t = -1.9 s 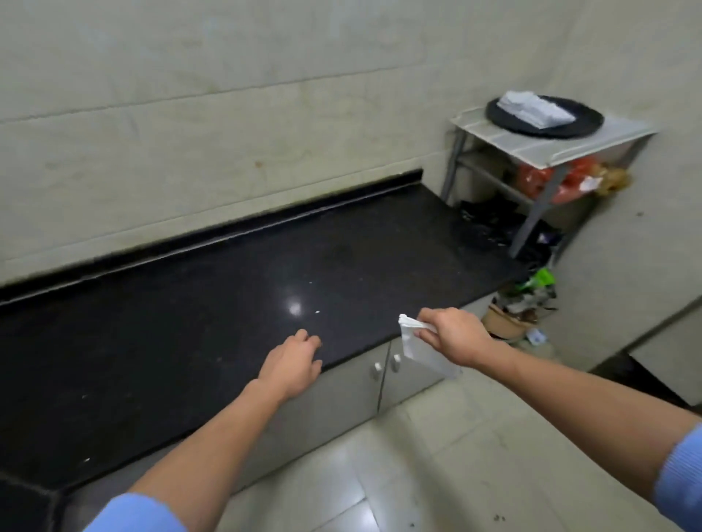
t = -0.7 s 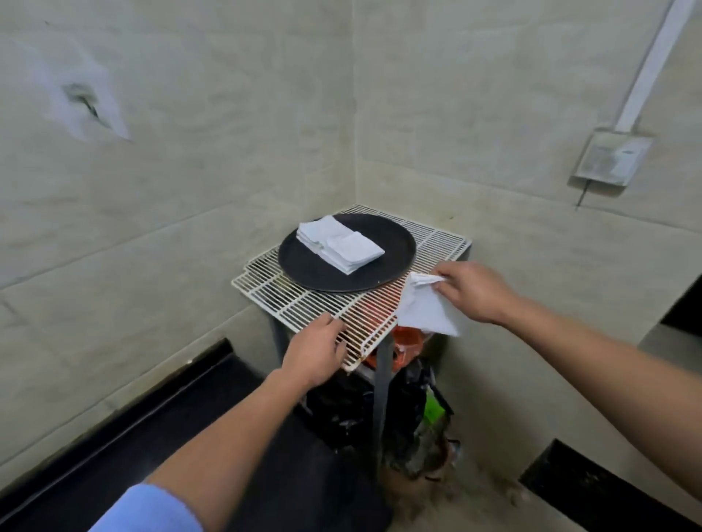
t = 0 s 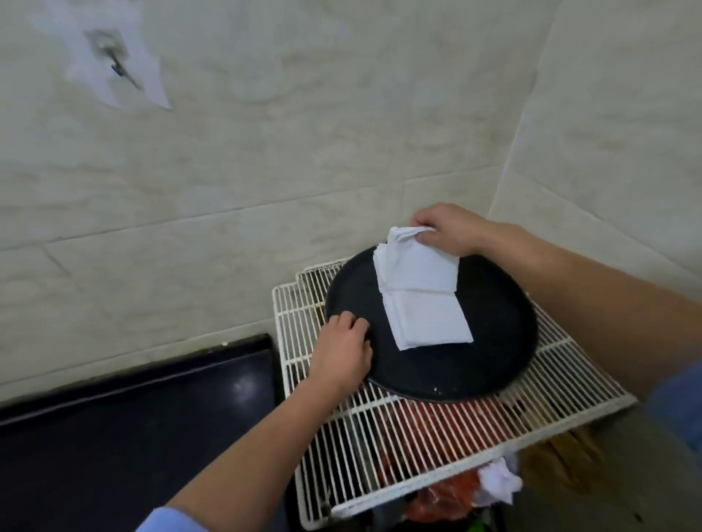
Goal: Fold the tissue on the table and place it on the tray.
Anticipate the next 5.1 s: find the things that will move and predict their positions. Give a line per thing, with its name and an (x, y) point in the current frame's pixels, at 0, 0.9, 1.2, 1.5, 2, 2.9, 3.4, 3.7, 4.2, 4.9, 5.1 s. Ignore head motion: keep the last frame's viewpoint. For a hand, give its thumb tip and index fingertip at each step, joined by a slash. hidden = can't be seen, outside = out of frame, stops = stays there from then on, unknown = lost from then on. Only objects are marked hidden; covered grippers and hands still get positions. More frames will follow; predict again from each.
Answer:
white tissue: (422, 261) (407, 287) (404, 290) hidden hidden hidden hidden hidden hidden hidden hidden
left hand: (369, 336)/(368, 325) (336, 348)/(334, 333) (163, 490)/(164, 478) outside unknown
right hand: (419, 233)/(414, 237) (380, 260)/(378, 243) (243, 358)/(244, 350) outside unknown

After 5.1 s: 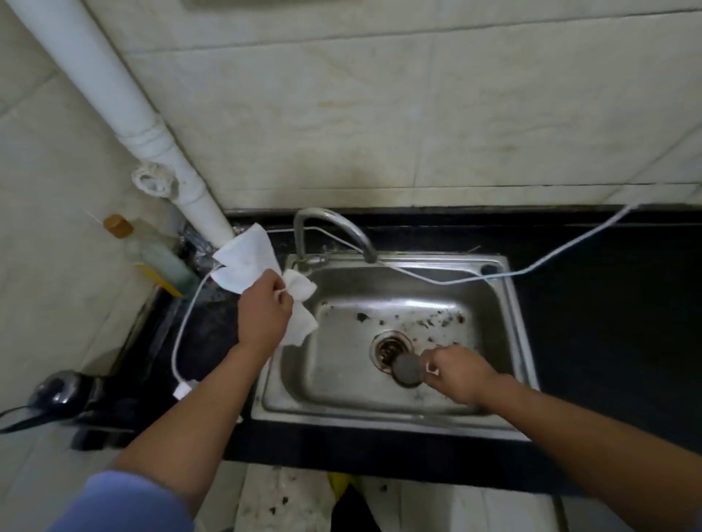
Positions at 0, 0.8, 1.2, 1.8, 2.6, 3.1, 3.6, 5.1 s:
white tissue: (297, 307) (681, 376) (619, 381) (667, 388) (665, 352) (666, 356) (666, 369) (639, 360)
left hand: (281, 295)/(279, 297) (645, 356)/(666, 338) (585, 344)/(576, 338) (599, 363)/(610, 362) (646, 406)/(643, 391) (638, 397)/(643, 399) (607, 363)/(611, 363) (587, 364)/(586, 341)
right hand: (420, 374)/(421, 369) outside (701, 412)/(691, 402) outside outside outside/(701, 424) outside outside

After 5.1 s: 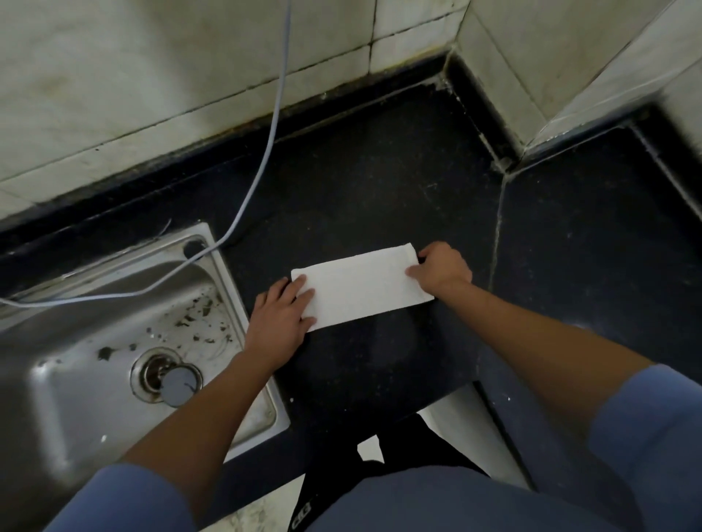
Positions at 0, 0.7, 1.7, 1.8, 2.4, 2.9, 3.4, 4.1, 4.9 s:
white tissue: (360, 285) (326, 291) (328, 293) (330, 295) (347, 301) outside outside hidden hidden
left hand: (311, 318)/(309, 290) (241, 349)/(238, 332) (293, 325)/(275, 292) (282, 340)/(263, 310) (243, 336)/(240, 312) (432, 413)/(445, 390) outside outside unknown
right hand: (410, 270)/(420, 264) (292, 298)/(305, 294) (331, 280)/(330, 250) (323, 291)/(320, 253) (331, 300)/(347, 289) (583, 505)/(596, 504) outside unknown

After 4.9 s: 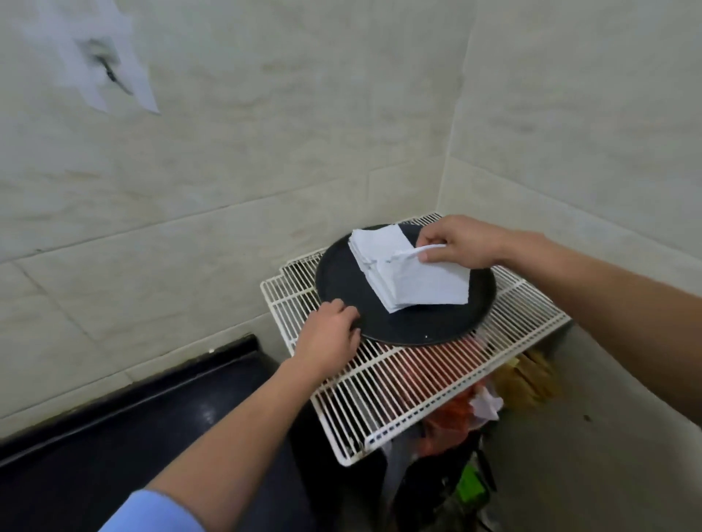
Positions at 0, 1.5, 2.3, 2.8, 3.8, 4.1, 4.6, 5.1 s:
left hand: (360, 326)/(359, 316) (231, 440)/(228, 431) unknown
right hand: (420, 256)/(422, 258) (284, 334)/(282, 318) unknown

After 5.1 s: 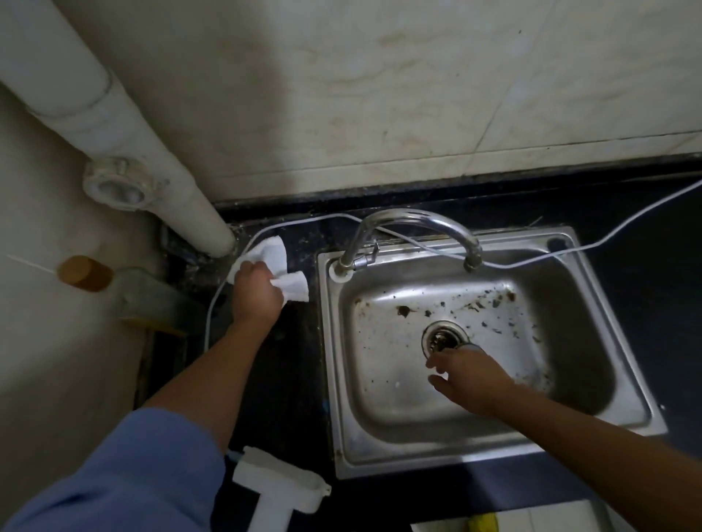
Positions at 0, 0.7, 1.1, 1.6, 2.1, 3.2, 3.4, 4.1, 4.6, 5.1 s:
white tissue: (269, 269) (602, 374) outside outside outside outside outside outside outside outside
left hand: (268, 288)/(265, 285) (601, 395)/(616, 393) outside outside outside outside outside outside outside outside
right hand: (424, 373)/(421, 358) outside outside outside outside outside outside outside outside outside

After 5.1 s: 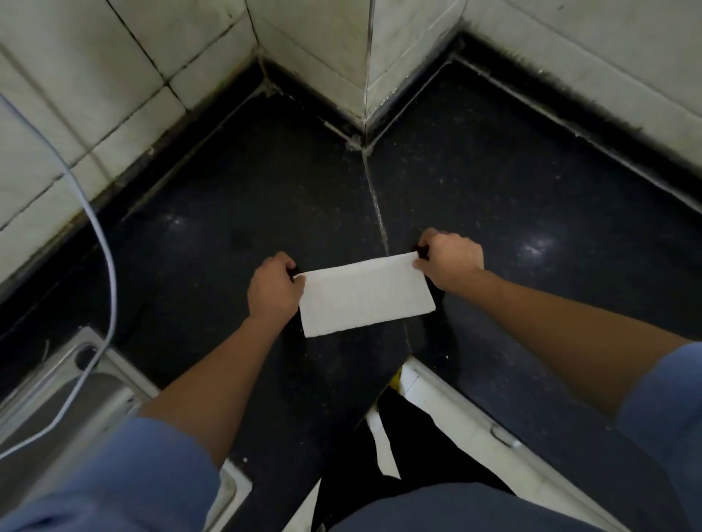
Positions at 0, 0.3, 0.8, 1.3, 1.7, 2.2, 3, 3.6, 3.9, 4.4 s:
white tissue: (364, 294) (359, 289) (363, 294) (358, 294) (330, 303) (333, 304) (336, 302) (332, 306) (336, 297) (515, 388)
left hand: (299, 276)/(293, 269) (329, 323)/(329, 324) (311, 334)/(311, 315) (280, 336)/(276, 317) (257, 362)/(252, 349) (313, 329)/(306, 333) (311, 319)/(319, 286) (255, 385)/(249, 358) (243, 378)/(245, 356) (340, 368)/(356, 344)
right hand: (418, 256)/(425, 247) (373, 311)/(372, 309) (417, 284)/(429, 278) (387, 271)/(393, 270) (311, 311)/(319, 312) (348, 277)/(341, 268) (379, 327)/(376, 325) (326, 292)/(325, 275) (325, 289)/(317, 260) (515, 371)/(538, 370)

